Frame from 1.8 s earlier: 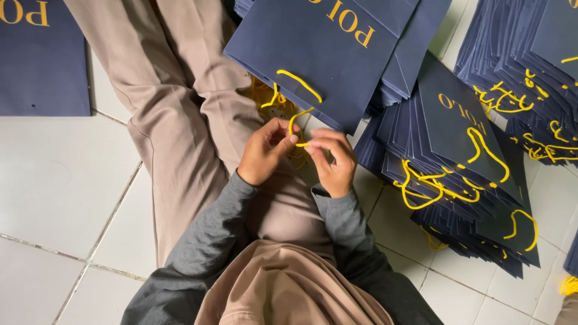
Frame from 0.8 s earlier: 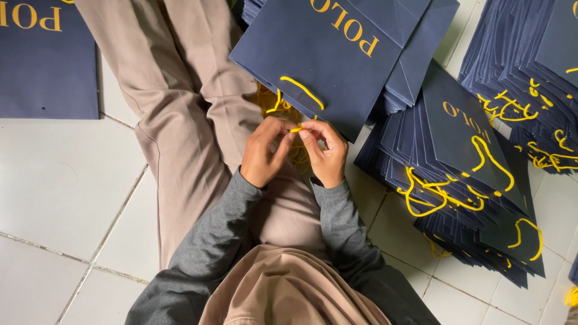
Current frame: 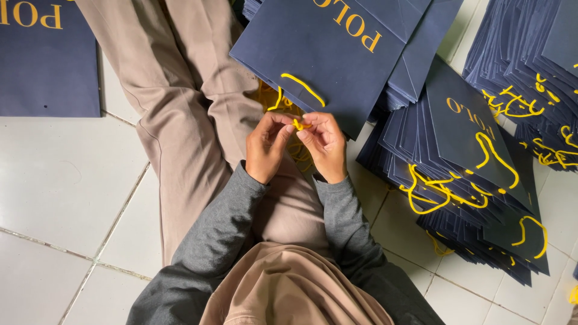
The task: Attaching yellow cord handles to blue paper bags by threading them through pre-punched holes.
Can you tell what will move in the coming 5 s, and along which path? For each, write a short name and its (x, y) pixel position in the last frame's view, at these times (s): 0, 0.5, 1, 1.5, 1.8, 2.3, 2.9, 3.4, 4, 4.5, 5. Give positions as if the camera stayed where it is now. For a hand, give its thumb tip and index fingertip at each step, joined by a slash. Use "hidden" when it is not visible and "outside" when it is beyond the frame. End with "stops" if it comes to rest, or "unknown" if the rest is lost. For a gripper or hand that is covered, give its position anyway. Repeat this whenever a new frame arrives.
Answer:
yellow cord handle: (304, 86) (303, 85) (305, 85) (306, 86) (306, 88) (306, 87) (305, 87) (307, 87) (305, 85) (292, 77) (283, 81)
left hand: (293, 125)/(294, 122) (287, 122)/(288, 126) (297, 128)/(291, 119) (298, 129)/(297, 129) (298, 131)/(298, 129) (304, 134)/(302, 131) (275, 111)/(275, 101) (289, 112)/(289, 107) (271, 104)/(271, 100) (266, 96)/(271, 93) (266, 97)/(267, 92)
right hand: (299, 128)/(305, 116) (304, 128)/(298, 122) (305, 125)/(303, 120) (316, 120)/(317, 122) (314, 127)/(313, 118) (309, 129)/(306, 128) (313, 135)/(309, 133) (301, 132)/(299, 122) (284, 108)/(280, 109) (276, 87)/(277, 84) (274, 93)/(270, 88)

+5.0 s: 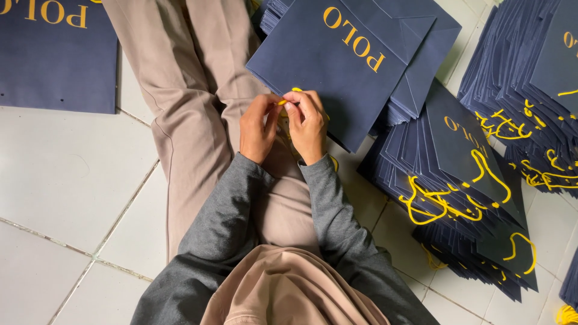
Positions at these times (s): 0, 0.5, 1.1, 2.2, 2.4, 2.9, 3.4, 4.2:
yellow cord handle: (297, 91) (298, 93) (317, 105) (325, 104) stops
left hand: (280, 105)/(282, 100) (282, 106)/(279, 102) (272, 102)/(274, 101) (292, 111)/(281, 96) (289, 107)/(284, 102) (285, 112)/(283, 105) (283, 112)/(279, 108) (279, 110)/(278, 107)
right hand: (287, 102)/(284, 97) (290, 103)/(288, 100) (288, 106)/(287, 80) (293, 104)/(286, 100) (293, 104)/(288, 101) (289, 108)/(284, 103) (292, 109)/(288, 104) (287, 111)/(287, 100)

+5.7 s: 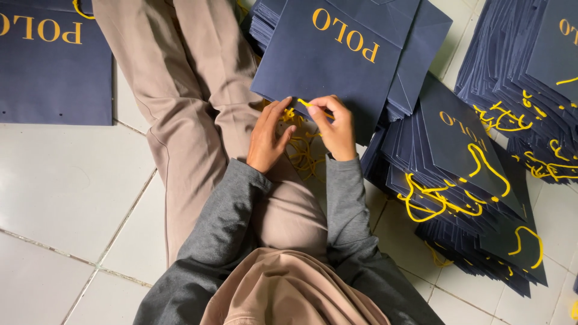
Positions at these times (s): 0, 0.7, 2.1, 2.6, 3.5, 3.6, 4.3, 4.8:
navy POLO paper bag: (339, 52) (340, 52) (335, 60) (345, 56) (348, 63) (344, 63) stops
yellow cord handle: (309, 106) (327, 94) (358, 95) (358, 95) (358, 95) (358, 95) hidden hidden
left hand: (294, 126)/(289, 97) (310, 143)/(315, 117) (315, 146)/(323, 138) (338, 139)/(343, 125) (263, 81)/(254, 66) (259, 83)/(256, 73) (308, 106)/(305, 98) (311, 126)/(304, 111)
right hand: (309, 108)/(308, 106) (336, 122)/(337, 117) (271, 121)/(268, 80) (295, 93)/(283, 62) (324, 136)/(326, 127) (318, 133)/(319, 123) (333, 149)/(332, 143) (321, 118)/(314, 110)

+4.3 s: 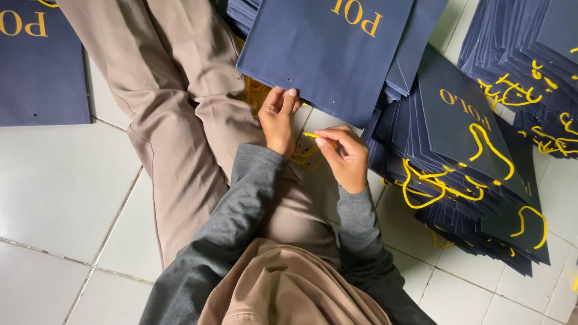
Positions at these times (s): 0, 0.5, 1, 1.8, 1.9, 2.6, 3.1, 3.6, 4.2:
navy POLO paper bag: (327, 43) (321, 46) (313, 47) (311, 46) (309, 46) (310, 45) (306, 42) (302, 38) (303, 37)
yellow cord handle: (312, 143) (310, 144) (313, 119) (310, 132) (311, 131) (313, 124) (308, 121) (301, 124) (300, 122)
left hand: (291, 92)/(288, 83) (293, 114)/(285, 98) (290, 115)/(276, 89) (289, 111)/(280, 87) (290, 111)/(278, 85) (294, 109)/(275, 85) (278, 104)/(279, 98) (276, 99)/(272, 93) (274, 98)/(273, 96)
right hand: (317, 139)/(315, 132) (302, 106)/(292, 98) (298, 103)/(290, 98) (289, 99)/(284, 98) (291, 100)/(285, 99) (294, 97)/(283, 76) (290, 89)/(286, 89) (277, 83)/(278, 86) (277, 87)/(279, 88)

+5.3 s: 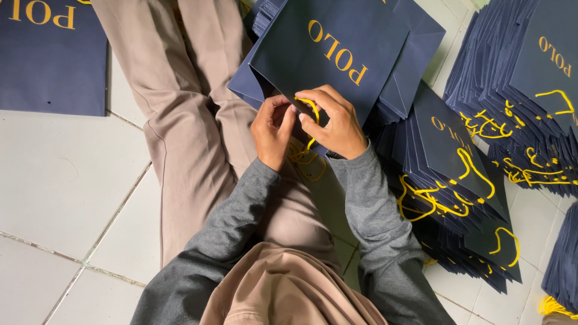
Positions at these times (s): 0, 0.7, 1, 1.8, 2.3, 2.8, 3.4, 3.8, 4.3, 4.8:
navy POLO paper bag: (332, 54) (333, 54) (333, 54) (335, 54) (334, 53) (332, 55) (333, 59) (331, 63) (320, 64) (319, 62)
yellow cord handle: (316, 116) (317, 118) (317, 118) (311, 133) (314, 118) (307, 103) (334, 124) (319, 120) (331, 95) (316, 83)
left hand: (294, 106)/(290, 101) (291, 100)/(291, 97) (289, 100)/(289, 97) (291, 99)/(290, 98) (293, 103)/(285, 86) (283, 113)/(284, 110) (314, 128)/(312, 138) (313, 125)/(312, 124) (294, 121)/(294, 117) (291, 118)/(291, 116)
right hand: (303, 115)/(297, 93) (307, 108)/(301, 97) (306, 107)/(299, 97) (309, 105)/(298, 96) (310, 103)/(304, 94) (306, 110)/(309, 83) (376, 144)/(371, 129) (354, 140)/(360, 127) (362, 106)/(367, 95) (330, 110)/(323, 105)

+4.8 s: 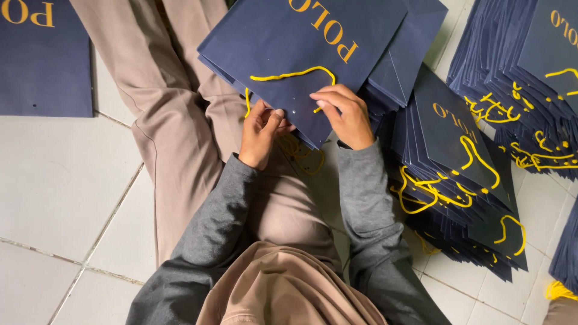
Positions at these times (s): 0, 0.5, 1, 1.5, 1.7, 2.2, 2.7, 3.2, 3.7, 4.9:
yellow cord handle: (303, 73) (294, 81) (294, 75) (293, 77) (294, 74) (296, 72) (293, 72) (290, 69) (292, 66) (288, 60)
left hand: (279, 110)/(279, 108) (279, 109)/(281, 107) (290, 113)/(288, 100) (291, 116)/(292, 96) (290, 117)/(292, 99) (291, 114)/(289, 99) (291, 113)/(289, 99) (291, 113)/(289, 99) (289, 113)/(289, 103) (290, 107)/(288, 106)
right hand: (319, 100)/(311, 96) (309, 110)/(306, 109) (310, 102)/(306, 100) (308, 107)/(305, 106) (309, 108)/(305, 108) (305, 107)/(299, 93) (301, 107)/(291, 82) (298, 109)/(296, 97) (305, 108)/(302, 108) (305, 101)/(305, 100)

